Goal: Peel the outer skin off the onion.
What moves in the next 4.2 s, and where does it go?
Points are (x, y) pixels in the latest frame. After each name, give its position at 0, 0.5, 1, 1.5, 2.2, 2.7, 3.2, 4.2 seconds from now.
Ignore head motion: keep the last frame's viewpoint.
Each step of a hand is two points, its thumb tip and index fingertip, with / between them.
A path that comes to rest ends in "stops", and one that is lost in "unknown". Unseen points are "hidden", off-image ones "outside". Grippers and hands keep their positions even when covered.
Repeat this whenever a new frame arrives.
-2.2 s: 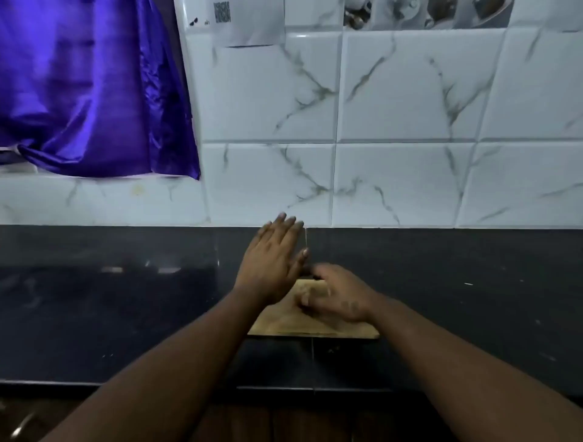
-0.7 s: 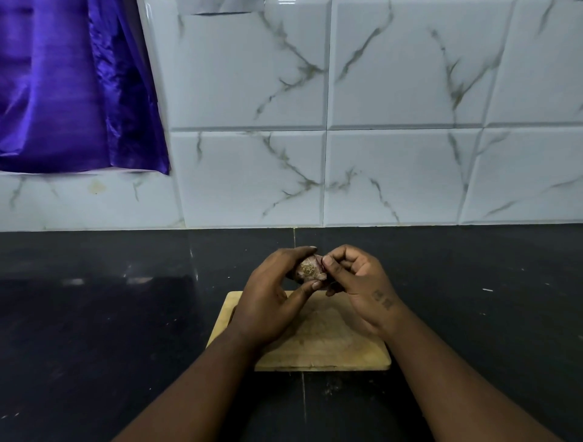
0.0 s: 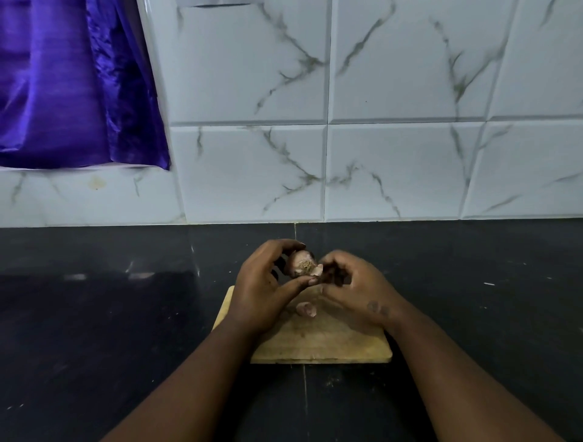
small red onion: (302, 263) (315, 262) (330, 252) (322, 264) (317, 260) (317, 264) (316, 267) (322, 265)
left hand: (316, 281)/(302, 247) (306, 271)/(308, 247) (303, 273)/(306, 269) (314, 277)/(305, 259) (301, 259)/(303, 251) (303, 265)/(304, 257) (296, 263)/(301, 266) (301, 270)/(303, 269)
right hand: (316, 287)/(315, 272) (317, 266)/(320, 252) (327, 257)/(331, 244) (321, 264)/(325, 254) (317, 280)/(315, 247) (313, 286)/(318, 253) (317, 285)/(312, 253) (319, 283)/(320, 252)

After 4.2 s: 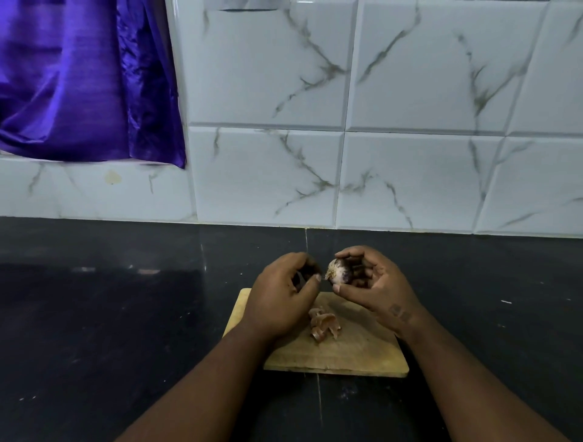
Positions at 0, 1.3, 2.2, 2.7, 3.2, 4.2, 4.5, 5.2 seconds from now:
left hand: (318, 276)/(320, 276) (324, 284)/(326, 274) (318, 272)/(321, 269) (324, 275)/(326, 268) (312, 282)/(312, 284) (321, 275)/(327, 269) (323, 275)/(329, 263) (316, 269)/(318, 266)
right hand: (334, 290)/(337, 259) (326, 300)/(333, 272) (327, 300)/(334, 267) (327, 300)/(334, 267) (331, 295)/(341, 262) (326, 301)/(334, 269) (327, 298)/(335, 266) (329, 298)/(337, 265)

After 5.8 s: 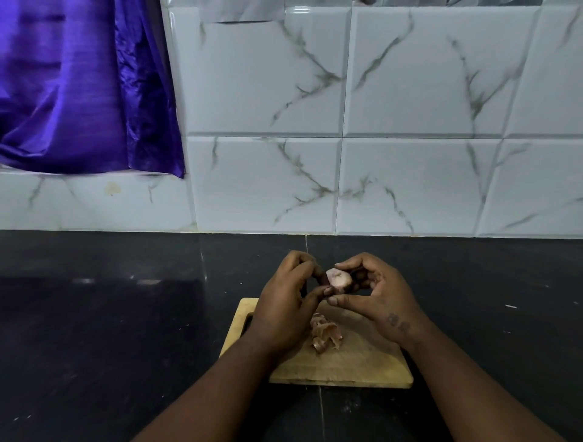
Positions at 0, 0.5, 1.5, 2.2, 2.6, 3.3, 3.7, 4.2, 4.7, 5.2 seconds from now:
small red onion: (338, 281) (338, 282) (338, 277) (339, 276) (339, 277) (336, 280) (345, 266) (339, 272) stops
left hand: (328, 287)/(327, 282) (325, 287)/(327, 277) (327, 286)/(326, 265) (328, 285)/(324, 271) (318, 280)/(323, 272) (318, 277)/(318, 282) (315, 299)/(317, 294) (322, 281)/(323, 283) (316, 271)/(317, 283) (318, 271)/(316, 290)
right hand: (330, 302)/(338, 270) (329, 304)/(336, 271) (332, 299)/(339, 267) (333, 299)/(341, 267) (332, 299)/(340, 267) (329, 301)/(338, 267) (340, 294)/(349, 259) (334, 297)/(341, 262) stops

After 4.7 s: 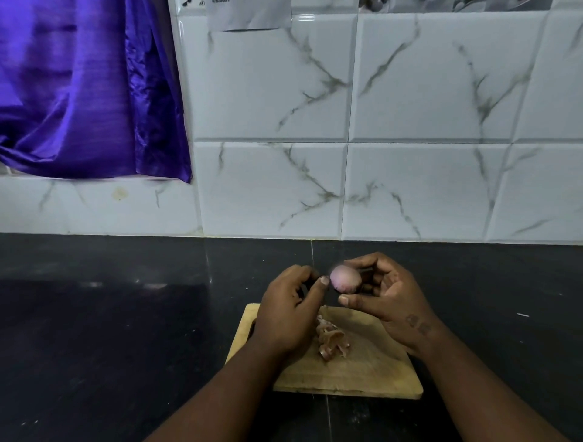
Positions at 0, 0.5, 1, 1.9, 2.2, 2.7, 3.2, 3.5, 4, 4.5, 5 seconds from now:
small red onion: (345, 279) (345, 280) (345, 281) (344, 280) (340, 287) (341, 294) (340, 297) (341, 299) (336, 292) (339, 289) (342, 289)
left hand: (323, 278)/(324, 290) (325, 278)/(323, 296) (324, 275)/(322, 298) (324, 284)/(323, 300) (319, 278)/(323, 271) (328, 296)/(331, 286) (325, 293)/(330, 284) (329, 293)/(328, 286) (318, 282)/(316, 280) (312, 285)/(316, 293) (330, 292)/(331, 285)
right hand: (342, 305)/(348, 268) (343, 304)/(347, 267) (344, 305)/(347, 269) (343, 305)/(346, 267) (336, 311)/(342, 274) (335, 317)/(337, 282) (333, 319)/(335, 283) (335, 320)/(336, 285) (336, 318)/(337, 278) (339, 313)/(340, 274) (339, 313)/(338, 273)

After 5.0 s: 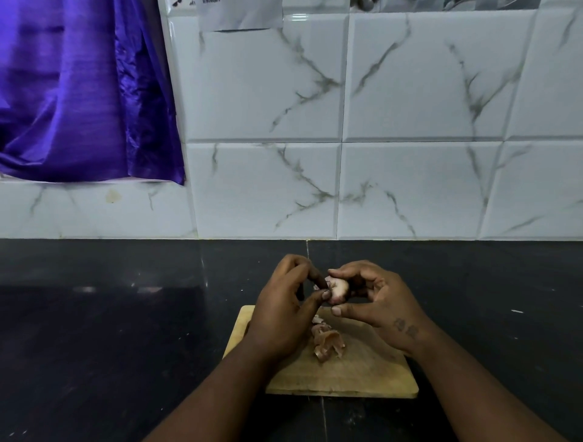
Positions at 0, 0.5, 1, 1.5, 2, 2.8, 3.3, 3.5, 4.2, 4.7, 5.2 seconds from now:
small red onion: (336, 290) (337, 293) (338, 296) (348, 274) (338, 283) (340, 281) (339, 281) (343, 274) (343, 281) (341, 284) (347, 271)
left hand: (325, 293)/(325, 286) (327, 294)/(328, 290) (325, 300)/(329, 296) (326, 310)/(335, 306) (324, 286)/(322, 295) (312, 293)/(312, 301) (316, 280)/(318, 289) (315, 295)/(316, 293) (329, 284)/(330, 269) (329, 295)/(328, 289) (332, 299)/(336, 297)
right hand: (334, 314)/(332, 273) (335, 315)/(332, 277) (338, 318)/(333, 278) (353, 297)/(348, 259) (340, 310)/(339, 270) (343, 308)/(343, 270) (343, 308)/(341, 268) (349, 302)/(341, 260) (339, 302)/(344, 276) (334, 308)/(344, 277) (350, 282)/(352, 269)

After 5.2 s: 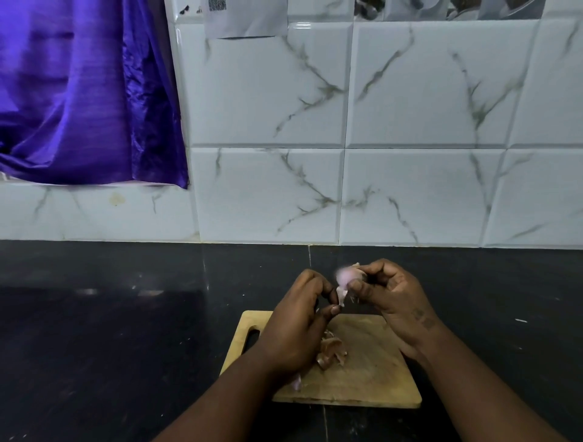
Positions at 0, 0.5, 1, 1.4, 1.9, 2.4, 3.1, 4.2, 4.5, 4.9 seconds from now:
small red onion: (350, 278) (350, 273) (338, 294) (335, 301) (335, 296) (334, 298) (333, 297) (339, 290) stops
left hand: (334, 306)/(338, 304) (329, 307)/(334, 307) (322, 288)/(328, 279) (324, 297)/(327, 289) (317, 288)/(322, 283) (322, 295)/(325, 285) (319, 289)/(322, 285) (315, 288)/(322, 301) stops
right hand: (352, 289)/(355, 275) (361, 288)/(352, 262) (344, 314)/(337, 276) (341, 315)/(334, 284) (344, 311)/(335, 281) (342, 311)/(335, 283) (339, 306)/(335, 278) (352, 301)/(340, 271) (343, 307)/(338, 273) (348, 302)/(336, 273)

